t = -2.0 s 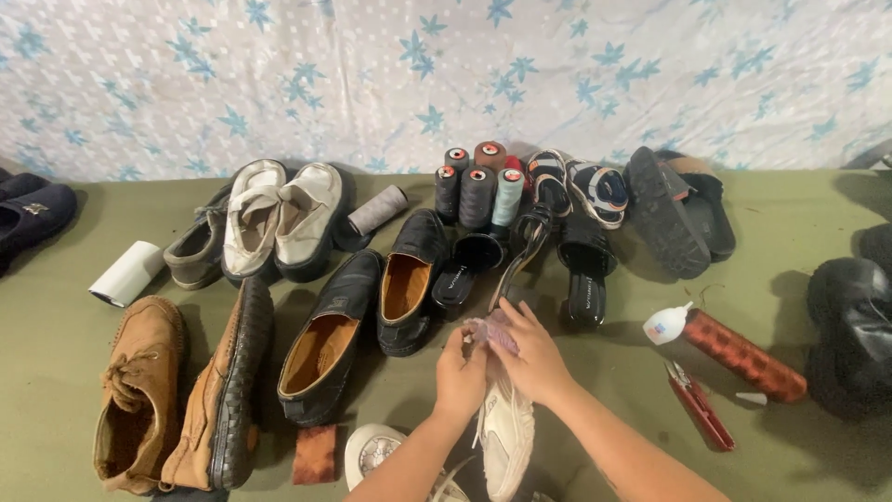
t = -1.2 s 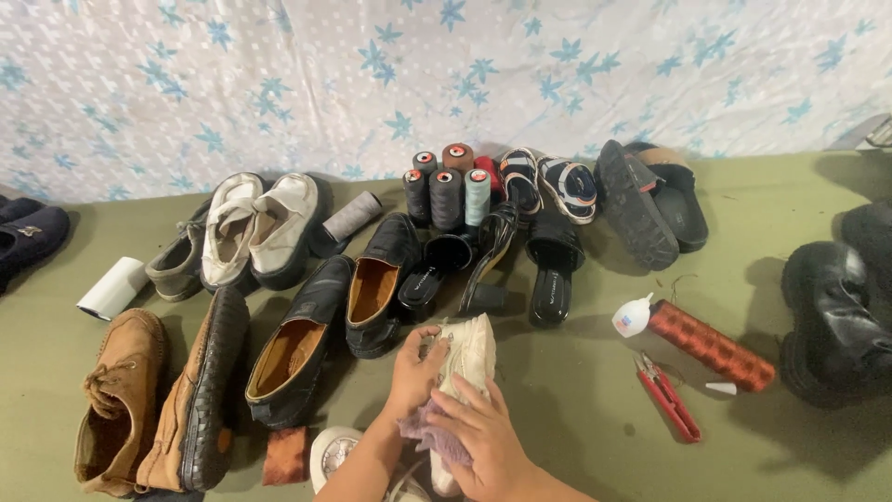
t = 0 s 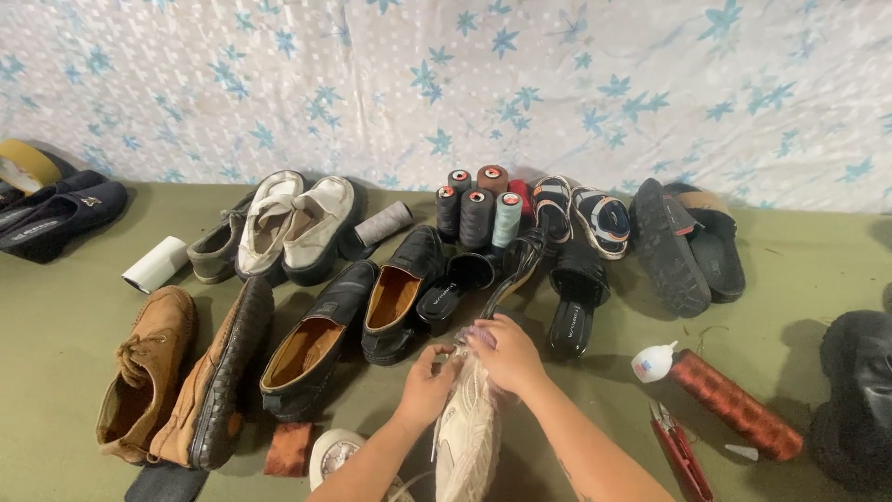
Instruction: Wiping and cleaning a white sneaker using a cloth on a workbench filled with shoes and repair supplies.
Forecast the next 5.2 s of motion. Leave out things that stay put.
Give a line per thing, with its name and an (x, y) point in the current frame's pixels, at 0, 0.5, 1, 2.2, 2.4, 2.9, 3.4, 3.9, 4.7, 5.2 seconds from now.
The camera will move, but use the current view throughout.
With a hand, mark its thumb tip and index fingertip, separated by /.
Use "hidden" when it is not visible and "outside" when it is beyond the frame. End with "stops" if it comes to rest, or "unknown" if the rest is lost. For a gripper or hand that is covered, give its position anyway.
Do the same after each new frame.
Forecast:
purple cloth: (481, 339) (493, 364) (487, 343) (484, 378) (500, 348) (507, 338) (523, 373) (525, 373) (500, 408) (496, 371)
right hand: (469, 338)/(470, 330) (488, 375)/(481, 354) (483, 342)/(486, 348) (478, 376)/(474, 368) (492, 330)/(488, 336) (519, 329)/(515, 325) (519, 384)/(512, 389) (526, 368)/(518, 363) (493, 415)/(500, 412) (493, 386)/(502, 380)

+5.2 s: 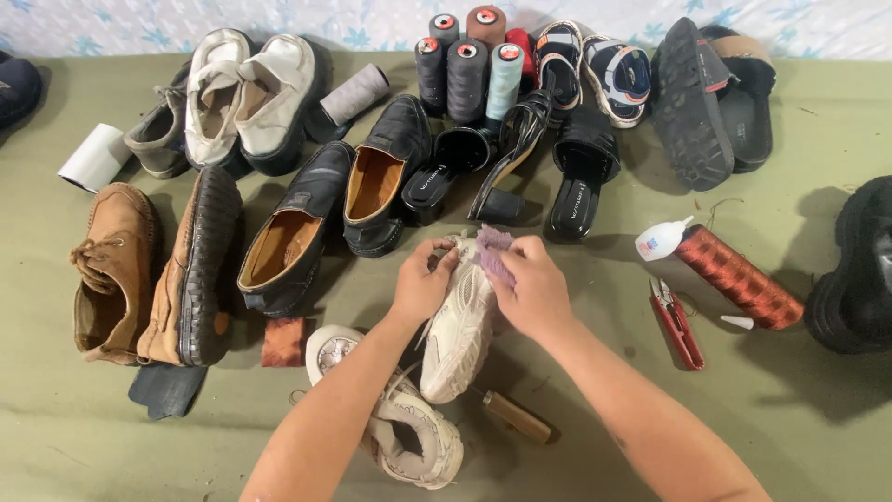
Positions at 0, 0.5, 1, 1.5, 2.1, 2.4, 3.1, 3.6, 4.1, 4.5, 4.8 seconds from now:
white sneaker: (459, 323) (459, 322) (464, 310) (457, 324) (467, 317) (462, 324) (471, 308) (469, 322) (475, 317) (476, 306) (476, 310)
purple cloth: (492, 257) (505, 317) (464, 324) (480, 278) (434, 419) (475, 319) (460, 342) (474, 316) (431, 393) (466, 344) (436, 398)
right hand: (489, 273)/(498, 265) (491, 292)/(489, 286) (460, 341)/(444, 323) (477, 288)/(460, 273) (453, 459)/(423, 413) (479, 324)/(461, 317) (468, 363)/(449, 346) (487, 331)/(475, 316) (437, 423)/(429, 411) (470, 362)/(456, 343) (435, 412)/(428, 398)

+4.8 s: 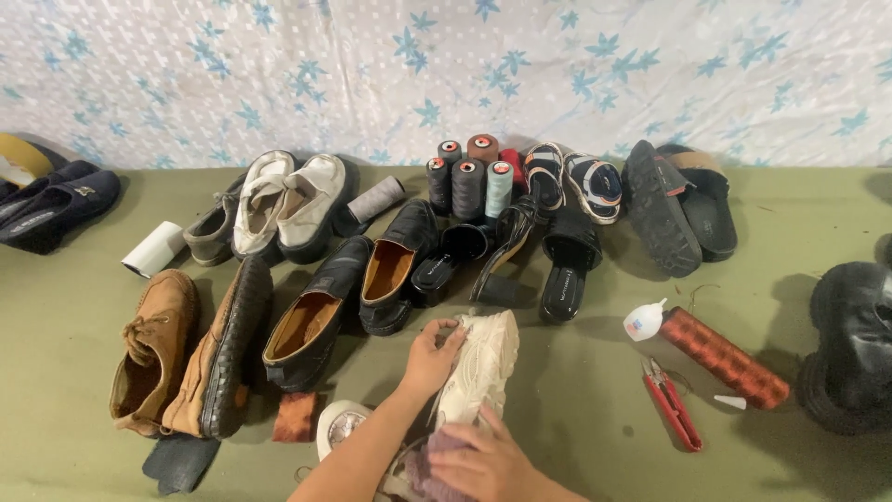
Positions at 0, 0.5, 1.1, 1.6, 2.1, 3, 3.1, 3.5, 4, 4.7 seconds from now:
white sneaker: (477, 382) (479, 383) (488, 379) (545, 348) (503, 357) (495, 406) (496, 405) (497, 376) (489, 371) (487, 374)
purple cloth: (438, 467) (448, 456) (483, 425) (577, 289) (498, 313) (522, 335) (523, 344) (487, 453) (482, 399) (500, 374)
left hand: (461, 330)/(460, 330) (462, 333)/(462, 331) (464, 326)/(469, 331) (545, 414)/(502, 317) (526, 382)/(494, 322) (492, 351)/(494, 347) (491, 355)/(494, 348) (475, 340)/(483, 341) (464, 337)/(471, 342) (456, 334)/(452, 333)
right hand: (437, 482)/(431, 467) outside/(436, 476) (464, 501)/(478, 430) (550, 305)/(559, 268) (489, 335)/(486, 320) (517, 356)/(513, 337) (517, 371)/(511, 354) (497, 456)/(479, 450) (485, 428)/(472, 410) (470, 451)/(482, 387)

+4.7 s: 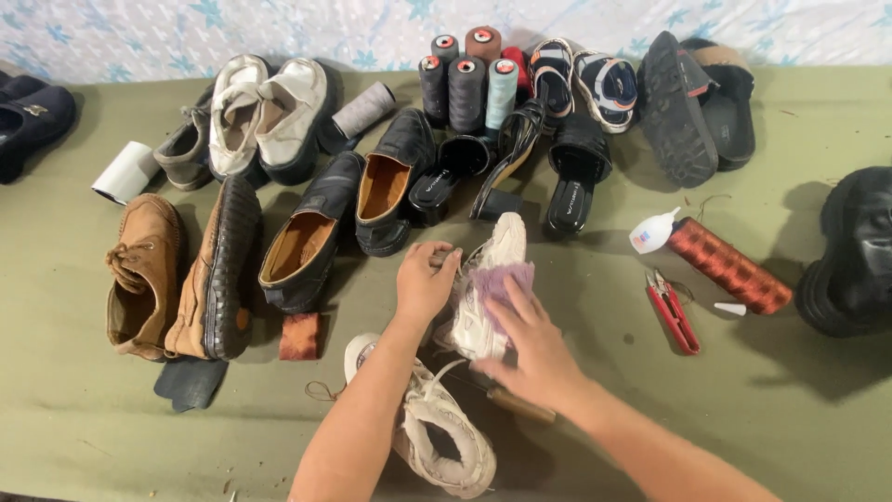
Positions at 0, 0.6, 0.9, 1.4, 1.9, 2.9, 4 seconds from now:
white sneaker: (488, 290) (492, 290) (492, 294) (513, 289) (517, 267) (484, 232) (457, 232)
purple cloth: (502, 290) (532, 294) (533, 299) (566, 293) (599, 290) (543, 235) (544, 309)
left hand: (455, 252)/(451, 251) (442, 303)/(450, 296) (462, 339)/(457, 336) (520, 402)/(500, 347) (538, 279)/(514, 299) (484, 224)/(479, 263) (452, 226)/(451, 232)
right hand: (473, 363)/(484, 303) (522, 336)/(519, 319) (534, 329)/(549, 284) (567, 304)/(560, 288) (625, 275)/(604, 264) (543, 218)/(548, 209) (567, 338)/(592, 283)

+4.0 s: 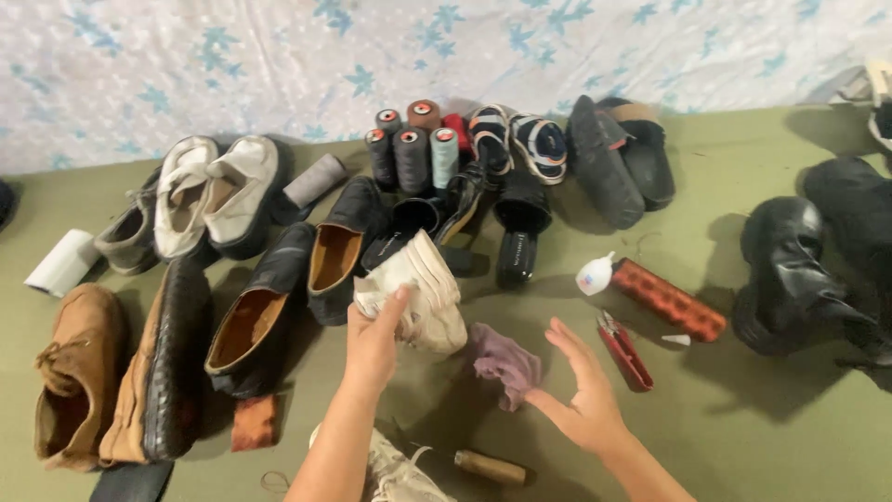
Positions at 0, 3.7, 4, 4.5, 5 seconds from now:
white sneaker: (415, 293) (668, 170) stops
white sneaker: (387, 474) (378, 443) (380, 473) (391, 388) (425, 356)
left hand: (404, 293)/(403, 298) (389, 451)/(398, 449) (383, 478)/(393, 459) (358, 421)/(365, 396) (450, 421)/(449, 407)
right hand: (528, 392)/(545, 335) (667, 183)/(668, 167) (576, 358)/(563, 340) (507, 398)/(503, 364) (507, 398)/(506, 368)

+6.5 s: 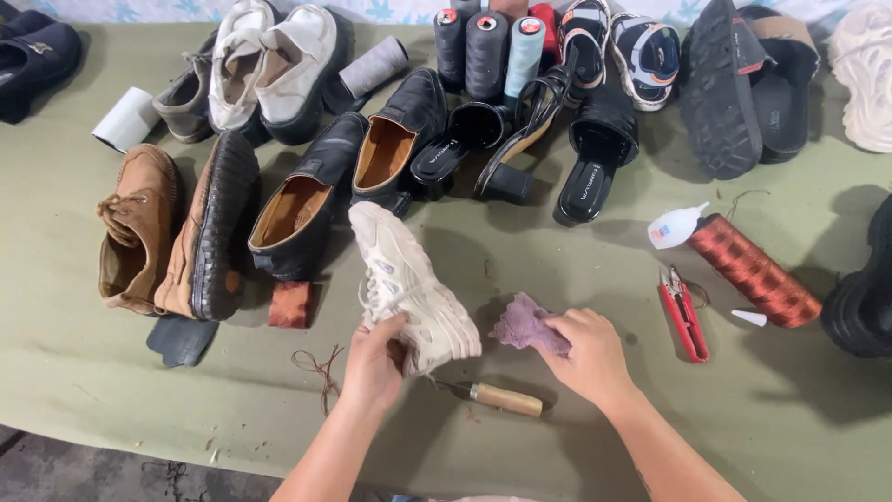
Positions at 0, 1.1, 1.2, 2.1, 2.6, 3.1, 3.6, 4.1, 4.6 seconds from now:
purple cloth: (530, 326) (505, 417) (542, 356) (497, 320) (486, 216) (460, 301) (470, 194) (463, 229) (469, 229)
white sneaker: (413, 290) (479, 293) (480, 294) (485, 290) (477, 311) (468, 302) (463, 299) stops
left hand: (413, 306)/(410, 296) (477, 335)/(450, 348) (478, 333)/(456, 346) (469, 343)/(463, 340) (486, 341)/(493, 307) (472, 326)/(477, 301) (472, 320)/(475, 302) (485, 327)/(487, 309) (483, 321)/(481, 303)
right hand: (538, 341)/(545, 329) (529, 451)/(500, 400) (569, 371)/(555, 324) (497, 333)/(473, 295) (494, 215)/(486, 197) (474, 319)/(457, 285) (477, 201)/(449, 180) (476, 236)/(471, 215) (484, 246)/(472, 220)

